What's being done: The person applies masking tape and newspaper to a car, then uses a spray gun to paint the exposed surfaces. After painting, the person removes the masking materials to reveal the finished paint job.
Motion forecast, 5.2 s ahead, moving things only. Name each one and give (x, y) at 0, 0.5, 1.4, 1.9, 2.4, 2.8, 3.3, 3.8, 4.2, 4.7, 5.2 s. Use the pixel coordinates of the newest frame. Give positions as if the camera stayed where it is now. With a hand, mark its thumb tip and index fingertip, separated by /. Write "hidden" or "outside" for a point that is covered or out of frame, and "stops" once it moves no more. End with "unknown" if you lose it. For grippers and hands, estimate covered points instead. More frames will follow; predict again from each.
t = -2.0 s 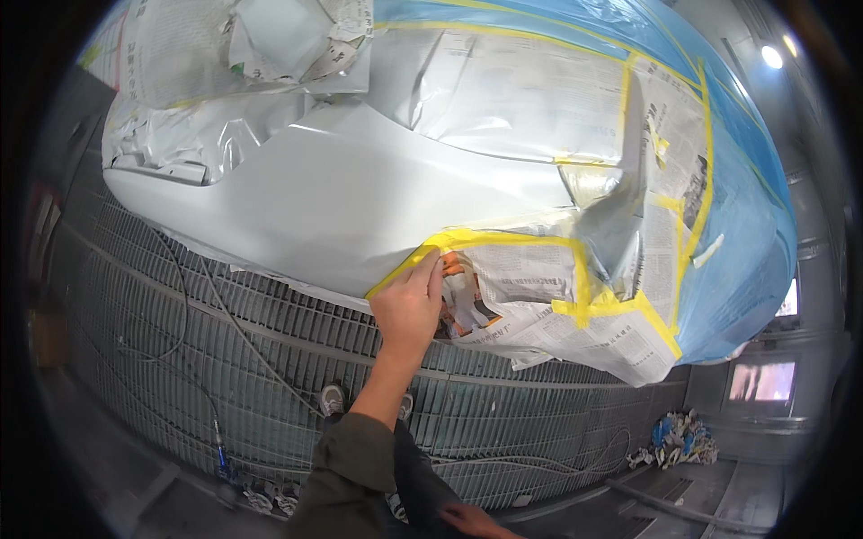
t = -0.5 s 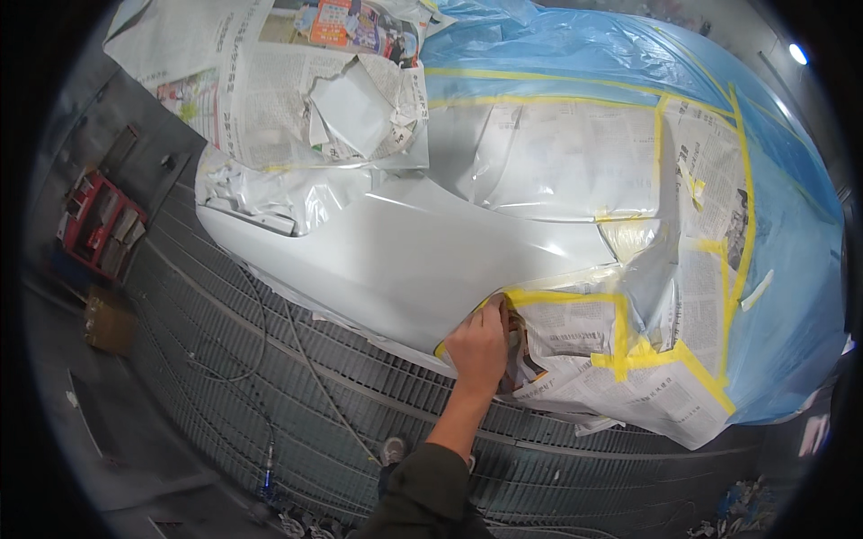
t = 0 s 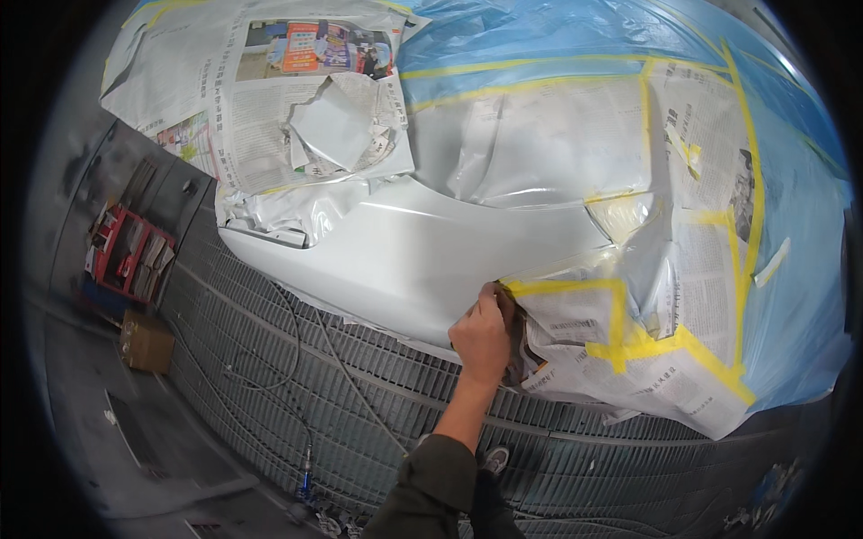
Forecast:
large newspaper masking sheet with yellow tape: (587, 344) (588, 345) (598, 340) (610, 342) (628, 341) (636, 338) (626, 335) (627, 336) (627, 337) (628, 335) (633, 332)
small newspaper masking piece with yellow taped edge: hidden (465, 335) (452, 350) (468, 339) (459, 347) (463, 344) (458, 346) (462, 346) (465, 347) (455, 351) (454, 347)
left hand: (501, 297)/(493, 288) (504, 307)/(497, 298) (506, 297)/(498, 292) (515, 313)/(511, 309) (515, 320)/(510, 309) (520, 315)/(516, 300) (505, 322)/(502, 309) (509, 316)/(508, 310) (519, 316)/(512, 312) (500, 317)/(495, 307) (503, 321)/(505, 307)
right hand: outside outside outside (524, 492)/(521, 478) (529, 315)/(526, 306) (530, 314)/(529, 306) (521, 321)/(523, 313) (518, 318)/(524, 315) (520, 314)/(525, 315) (520, 316)/(516, 303) (518, 323)/(517, 311)

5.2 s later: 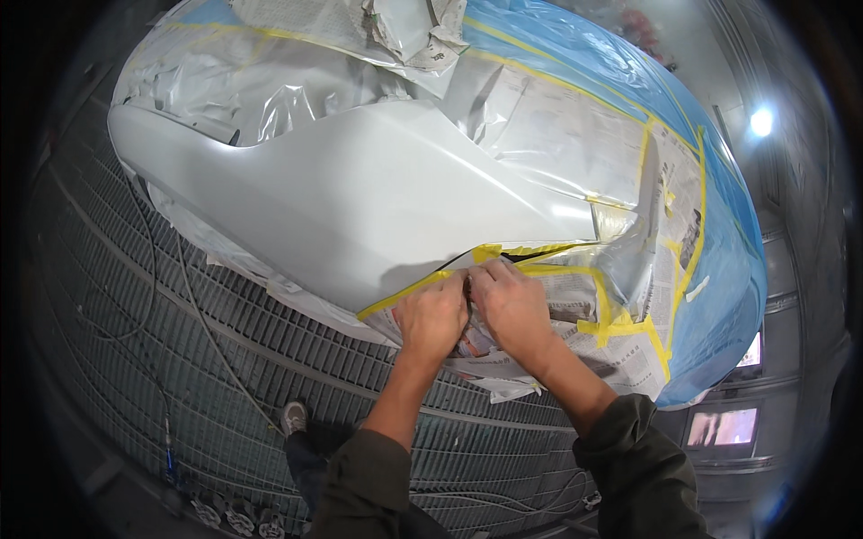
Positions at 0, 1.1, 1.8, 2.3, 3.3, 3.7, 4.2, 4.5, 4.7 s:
small newspaper masking piece with yellow taped edge: (394, 310) (397, 317) (393, 326) (412, 338) (420, 387) (441, 389) (454, 362) (456, 352) (449, 354)
left hand: (457, 287)/(461, 273) (462, 293)/(461, 288) (461, 303)/(461, 296) (438, 359)/(440, 355) (458, 436)/(455, 432) (458, 439)/(457, 426) (456, 407)/(456, 377) (443, 368)/(451, 352) (445, 360)/(453, 346)
right hand: (479, 292)/(479, 279) (484, 288)/(483, 282) (485, 285)/(488, 274) (490, 275)/(484, 261) (466, 387)/(461, 378) (466, 420)/(480, 409) (476, 378)/(480, 372) (482, 374)/(481, 367) (479, 380)/(478, 373)

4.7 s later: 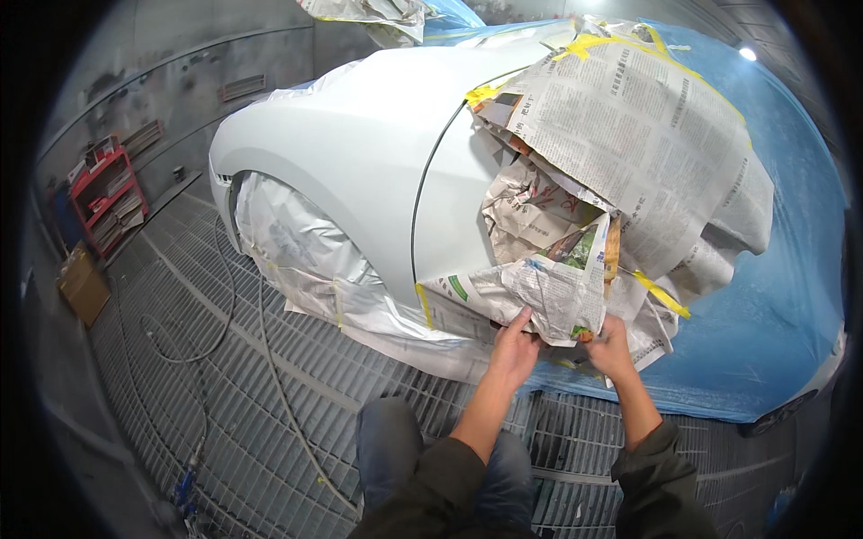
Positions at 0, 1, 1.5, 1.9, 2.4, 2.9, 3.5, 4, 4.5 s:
large newspaper masking sheet with yellow tape: (634, 141) (634, 141) (634, 141) (598, 155) (587, 104) (629, 112) (632, 172) (621, 152) (626, 142)
small newspaper masking piece with yellow taped edge: (529, 296) (546, 283) (546, 290) (565, 227) hidden hidden hidden hidden hidden
left hand: (526, 309)/(537, 302) (555, 309)/(546, 300) (528, 303)/(535, 304) (487, 144)/(494, 170) (483, 120)/(472, 128) (555, 113)/(542, 100) (539, 154)/(526, 158) (540, 130)/(525, 127) (529, 113)/(520, 129)
right hand: (580, 337)/(574, 319) (578, 314)/(578, 318) (587, 349)/(588, 343) (640, 436)/(630, 437) (689, 370)/(669, 375) (705, 347)/(683, 359) (702, 338)/(683, 355) (642, 53)/(622, 46) (568, 77)/(558, 74)

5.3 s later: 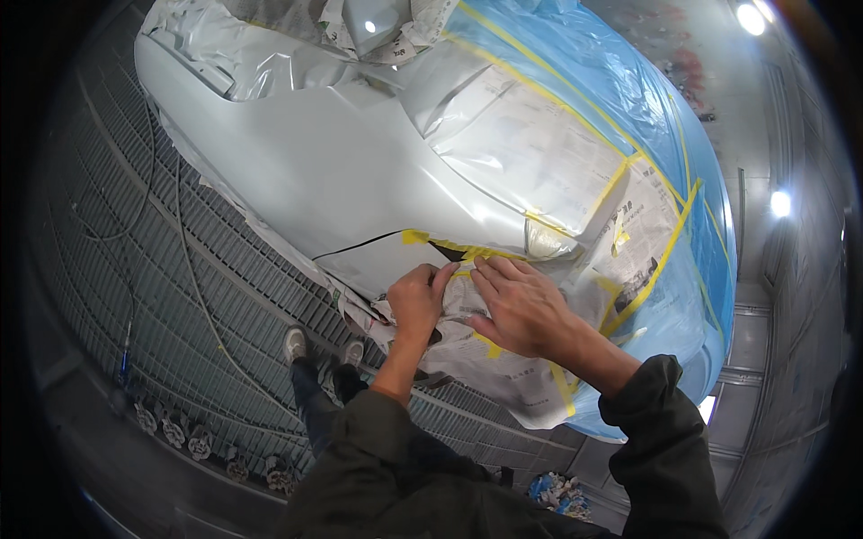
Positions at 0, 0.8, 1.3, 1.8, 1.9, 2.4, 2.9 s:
large newspaper masking sheet with yellow tape: (492, 348) (489, 340) (495, 344) (489, 350) (487, 349) (482, 336) (473, 329)
left hand: (452, 267)/(436, 280) (411, 279)/(395, 287) (473, 263)/(457, 267) (467, 257)/(454, 269) (466, 258)/(452, 270) (441, 271)/(423, 281) (405, 282)/(388, 295)
right hand: (473, 319)/(482, 274) (474, 320)/(480, 273) (486, 318)/(503, 272) (473, 319)/(484, 268) (475, 318)/(488, 268) (496, 313)/(525, 277) (547, 399)/(555, 376)

